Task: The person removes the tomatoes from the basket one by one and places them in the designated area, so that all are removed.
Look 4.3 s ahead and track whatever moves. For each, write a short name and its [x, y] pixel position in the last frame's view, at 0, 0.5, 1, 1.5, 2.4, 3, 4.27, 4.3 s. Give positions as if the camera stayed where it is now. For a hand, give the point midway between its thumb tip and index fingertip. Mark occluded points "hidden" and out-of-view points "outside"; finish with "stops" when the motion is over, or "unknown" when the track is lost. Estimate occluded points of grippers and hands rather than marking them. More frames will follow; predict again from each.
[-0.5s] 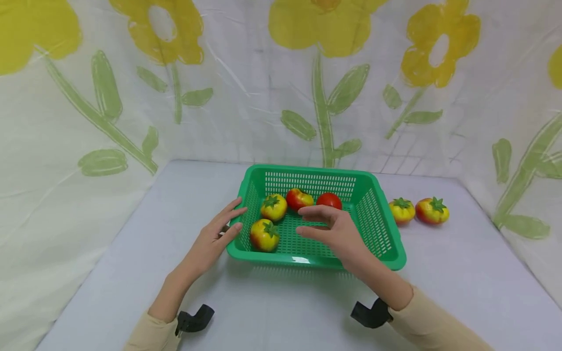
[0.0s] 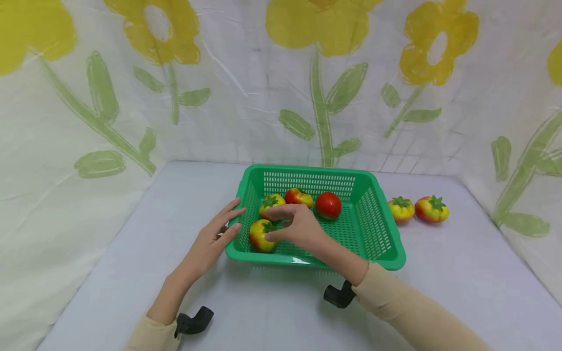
right hand: [260, 224] [260, 230] [260, 240] [261, 241] [260, 241] [261, 241] [258, 234] [258, 234]

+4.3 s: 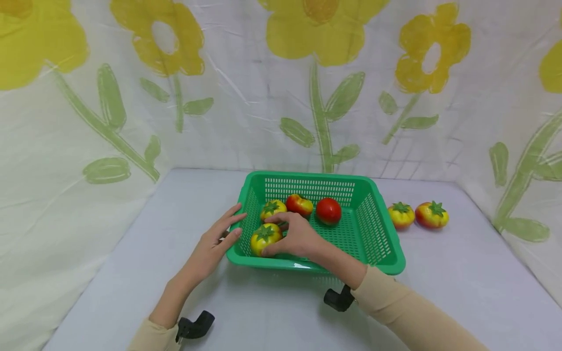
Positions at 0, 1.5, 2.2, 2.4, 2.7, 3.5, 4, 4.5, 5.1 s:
yellow-red tomato with green stem: [266, 240] [273, 233] [280, 222] [287, 218] [290, 220] [312, 231] [340, 223] [349, 228] [369, 229]
right hand: [259, 237] [264, 228] [272, 219] [279, 215] [284, 216] [308, 229] [338, 221] [346, 225] [366, 226]

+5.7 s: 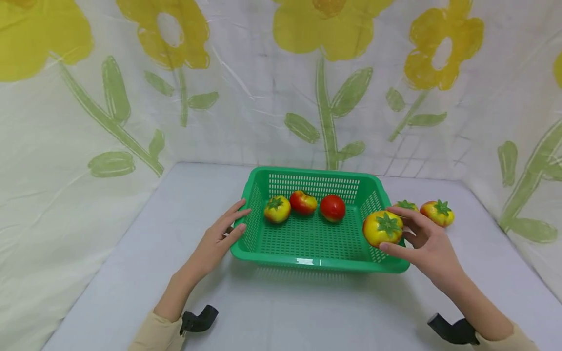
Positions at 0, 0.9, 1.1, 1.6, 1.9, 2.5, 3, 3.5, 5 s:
yellow-red tomato with green stem: [384, 230] [406, 228] [408, 228] [415, 227] [420, 227] [431, 225] [440, 224] [449, 225] [476, 225]
right hand: [382, 226] [406, 225] [408, 225] [414, 224] [420, 225] [429, 223] [439, 221] [447, 221] [476, 217]

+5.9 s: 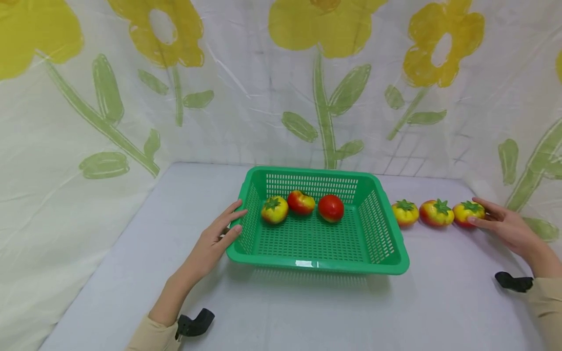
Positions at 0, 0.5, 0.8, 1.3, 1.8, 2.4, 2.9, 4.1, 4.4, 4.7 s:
right hand: [468, 208] [467, 206] [467, 207] [468, 207] [470, 207] [472, 209] [481, 210] [477, 211] [473, 213] [471, 213]

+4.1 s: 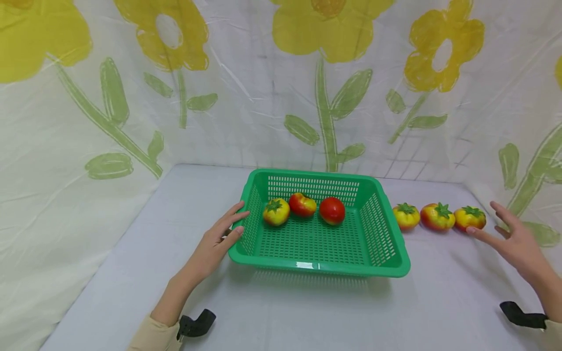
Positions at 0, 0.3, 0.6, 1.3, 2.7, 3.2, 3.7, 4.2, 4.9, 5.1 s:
right hand: [478, 215] [474, 216] [472, 216] [447, 216] [361, 185] [314, 171] [288, 182] [277, 191] [273, 207] [271, 211]

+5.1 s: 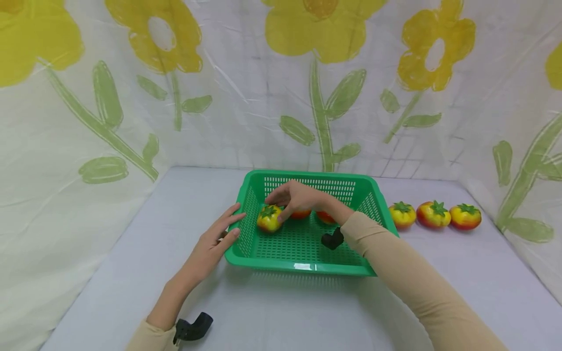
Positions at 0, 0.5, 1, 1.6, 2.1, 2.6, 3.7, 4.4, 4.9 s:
right hand: [268, 212] [266, 216] [265, 220] stops

